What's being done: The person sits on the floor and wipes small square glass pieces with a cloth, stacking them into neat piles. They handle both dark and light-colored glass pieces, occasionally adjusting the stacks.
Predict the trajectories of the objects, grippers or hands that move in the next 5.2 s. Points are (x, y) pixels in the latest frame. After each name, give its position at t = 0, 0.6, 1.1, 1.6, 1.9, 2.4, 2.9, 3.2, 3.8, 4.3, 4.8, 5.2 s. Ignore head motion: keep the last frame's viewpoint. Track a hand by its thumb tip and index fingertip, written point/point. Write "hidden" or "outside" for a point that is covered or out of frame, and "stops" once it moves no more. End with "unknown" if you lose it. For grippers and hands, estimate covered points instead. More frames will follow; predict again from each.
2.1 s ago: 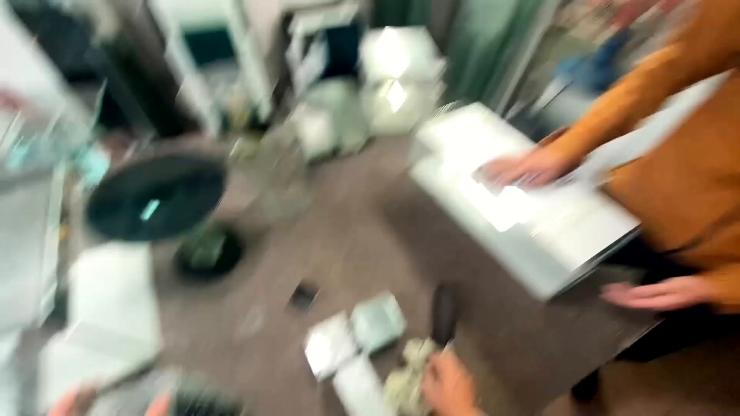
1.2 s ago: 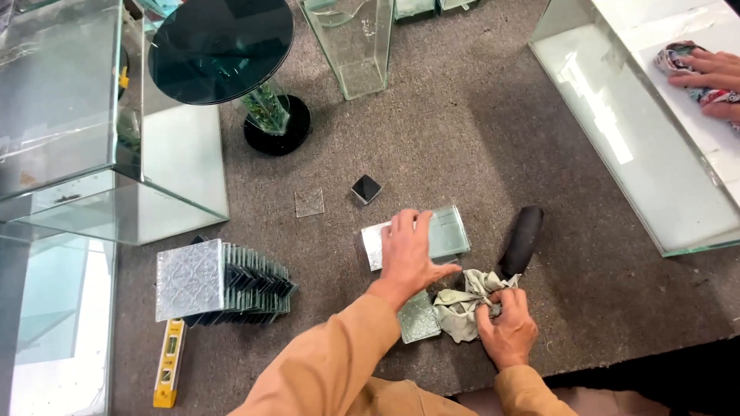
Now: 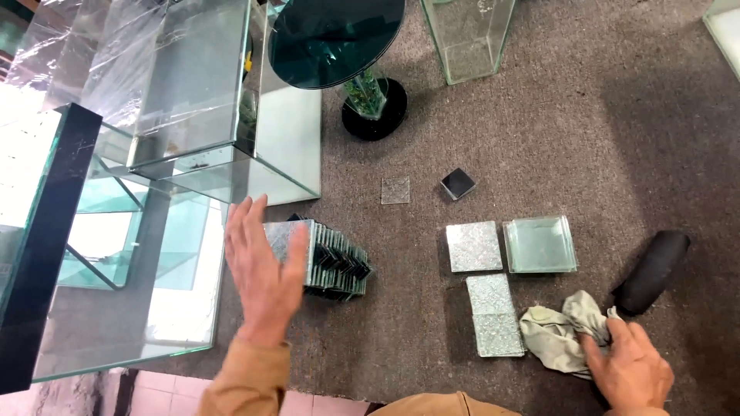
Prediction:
light grey cloth: (567, 332) (339, 237) (354, 276) (487, 389) (604, 413) (595, 380) (364, 245) (352, 265) (367, 257) (369, 266) (382, 269) (378, 284)
patterned glass square: (287, 248) (291, 259) (268, 260) (456, 252) (547, 239) (538, 244) stops
left hand: (305, 226)/(271, 199) (320, 246)/(283, 199) (296, 258)/(263, 210) (480, 263)/(445, 225) (567, 252)/(538, 207) (543, 309)/(520, 244) (324, 273)/(287, 197) (315, 278)/(296, 210) (312, 280)/(297, 214) (308, 283)/(295, 218) (307, 283)/(290, 218) (324, 290)/(297, 207)
right hand: (581, 337)/(604, 329) (351, 247)/(344, 229) (368, 282)/(351, 272) (502, 386)/(501, 368) (633, 415)/(633, 403) (625, 369)/(641, 352) (380, 259)/(373, 229) (369, 271)/(361, 272) (381, 270)/(363, 247) (383, 275)/(367, 260) (392, 284)/(383, 269) (376, 298)/(380, 289)

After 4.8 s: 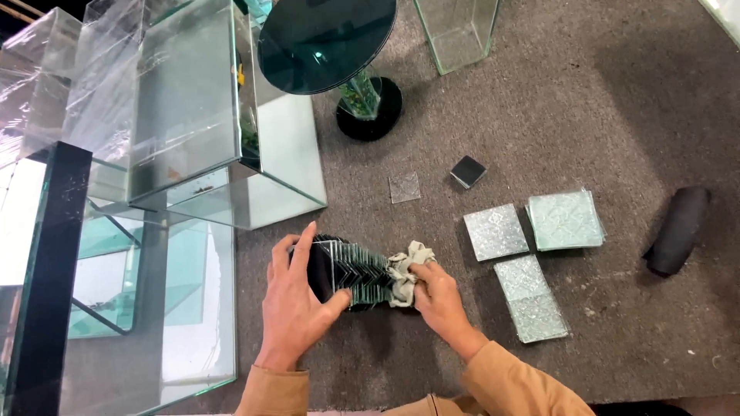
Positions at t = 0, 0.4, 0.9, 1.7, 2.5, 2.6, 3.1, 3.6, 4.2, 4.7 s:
light grey cloth: (407, 272) (406, 288) (379, 282) (395, 284) (398, 304) (396, 314) (696, 280) (689, 272) stops
stack of small patterned glass squares: (538, 318) (538, 318) (538, 318) (538, 318) (538, 318) (538, 318) (538, 318) (534, 314) (544, 323) (523, 267)
left hand: (346, 296)/(316, 231) (365, 301)/(323, 219) (355, 304)/(342, 223) (349, 301)/(338, 234) (353, 299)/(339, 228) (354, 297)/(338, 224) (357, 296)/(336, 222) stops
right hand: (422, 285)/(410, 271) (408, 302)/(410, 292) (373, 305)/(370, 304) (394, 306)/(386, 291) (398, 337)/(394, 325) (408, 346)/(405, 336) (718, 288)/outside (507, 325)/(565, 292) (522, 334)/(575, 308) (504, 281)/(553, 253)

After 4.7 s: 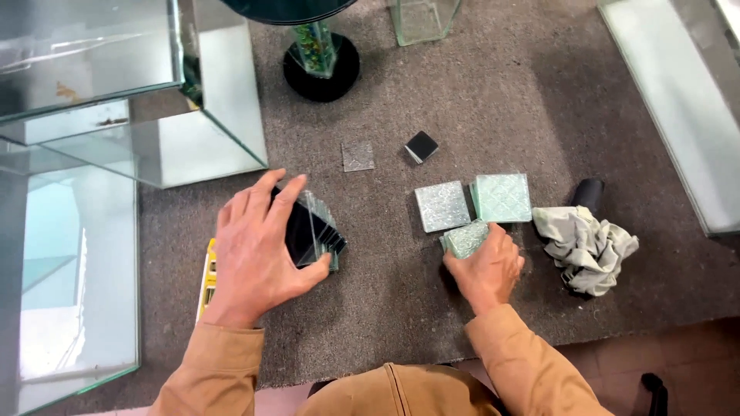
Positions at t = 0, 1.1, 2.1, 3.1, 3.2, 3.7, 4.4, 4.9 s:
stack of small patterned glass squares: (467, 239) (468, 240) (446, 264) (437, 264) (441, 265) (448, 262) (446, 266) (451, 269)
stack of small patterned glass squares: (453, 247) (463, 255) (436, 270) (427, 271) hidden hidden hidden hidden
left hand: (326, 260)/(304, 179) (464, 286)/(447, 222) (435, 289)/(432, 238) (404, 251)/(391, 243) (409, 246)/(402, 246) (414, 245)/(418, 259) (406, 247)/(412, 256) (455, 288)/(410, 233)
right hand: (450, 252)/(494, 227) (477, 279)/(464, 224) (459, 286)/(435, 245) (493, 229)/(469, 236) (479, 230)/(460, 242) (477, 229)/(468, 237) (493, 233)/(462, 249) (468, 265)/(473, 229)

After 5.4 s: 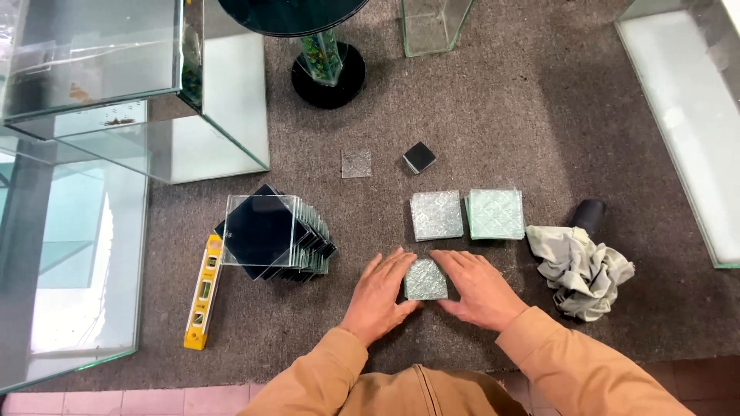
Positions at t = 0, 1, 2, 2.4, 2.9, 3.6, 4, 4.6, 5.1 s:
light grey cloth: (580, 272) (580, 272) (580, 272) (580, 272) (572, 260) (556, 261) (543, 286) (572, 332) (557, 253)
left hand: (416, 305)/(416, 256) (407, 306)/(406, 238) (406, 302)/(406, 239) (408, 310)/(390, 241) (359, 319)/(338, 292) (314, 216)/(261, 172) (287, 219)/(241, 173) (229, 310)/(202, 289) (336, 354)/(291, 352)
right hand: (440, 302)/(432, 254) (437, 307)/(433, 247) (442, 298)/(429, 250) (451, 300)/(446, 246) (554, 291)/(578, 267) (551, 287)/(586, 254) (556, 291)/(588, 276) (582, 324)/(609, 307) (458, 216)/(522, 182)

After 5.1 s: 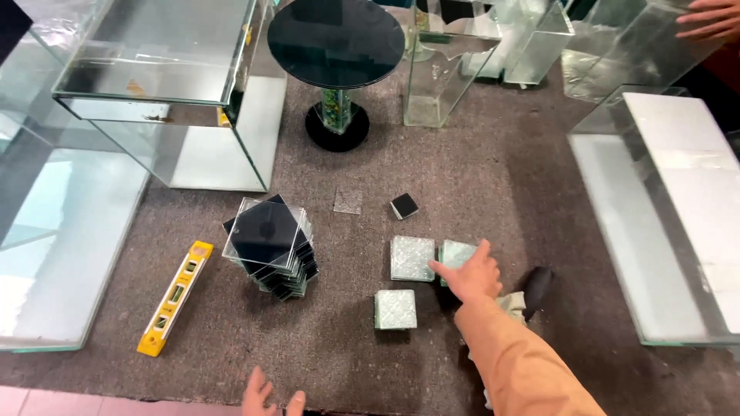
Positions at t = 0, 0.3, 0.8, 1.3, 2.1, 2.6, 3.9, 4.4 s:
left hand: (300, 379)/(252, 374) (319, 388)/(279, 379) (327, 390)/(288, 375) (331, 390)/(295, 371) (459, 254)/(436, 259) (458, 248)/(442, 261) (447, 285)/(475, 237) (445, 285)/(476, 235)
right hand: (432, 262)/(488, 242) (441, 269)/(490, 240) (437, 279)/(478, 233) (436, 269)/(484, 232) (500, 244)/(480, 260) (500, 246)/(486, 270) (478, 293)/(472, 244) (479, 297)/(474, 235)

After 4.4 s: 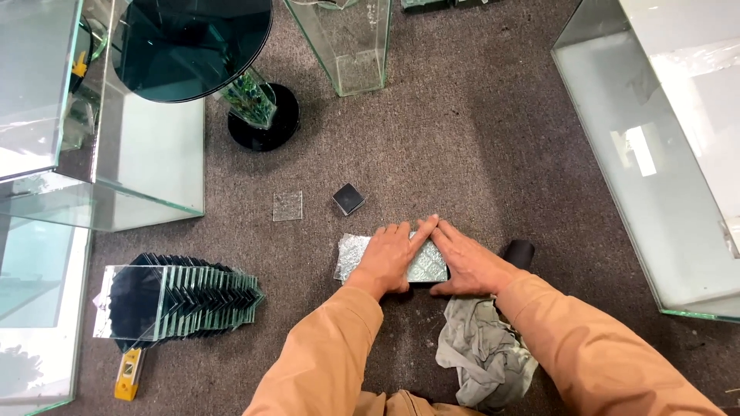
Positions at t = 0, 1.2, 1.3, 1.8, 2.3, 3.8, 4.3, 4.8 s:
light grey cloth: (484, 351) (479, 309) (482, 315) (474, 341) (445, 350) (324, 394) (225, 410) (141, 369)
tall stack of dark and clear glass squares: (176, 300) (176, 300) (176, 300) (184, 298) (182, 298) (194, 305) (165, 326) (151, 330)
left hand: (401, 284)/(428, 221) (186, 334)/(64, 300) (191, 340)/(80, 277) (162, 351)/(138, 262) (150, 347)/(118, 269) (186, 319)/(161, 261) (131, 361)/(95, 288) (133, 374)/(100, 286)
right hand: (434, 298)/(423, 223) (525, 294)/(537, 276) (514, 300)/(527, 288) (471, 332)/(477, 344) (459, 354)/(479, 350) outside/(344, 383) (239, 384)/(242, 377) (144, 342)/(151, 336)

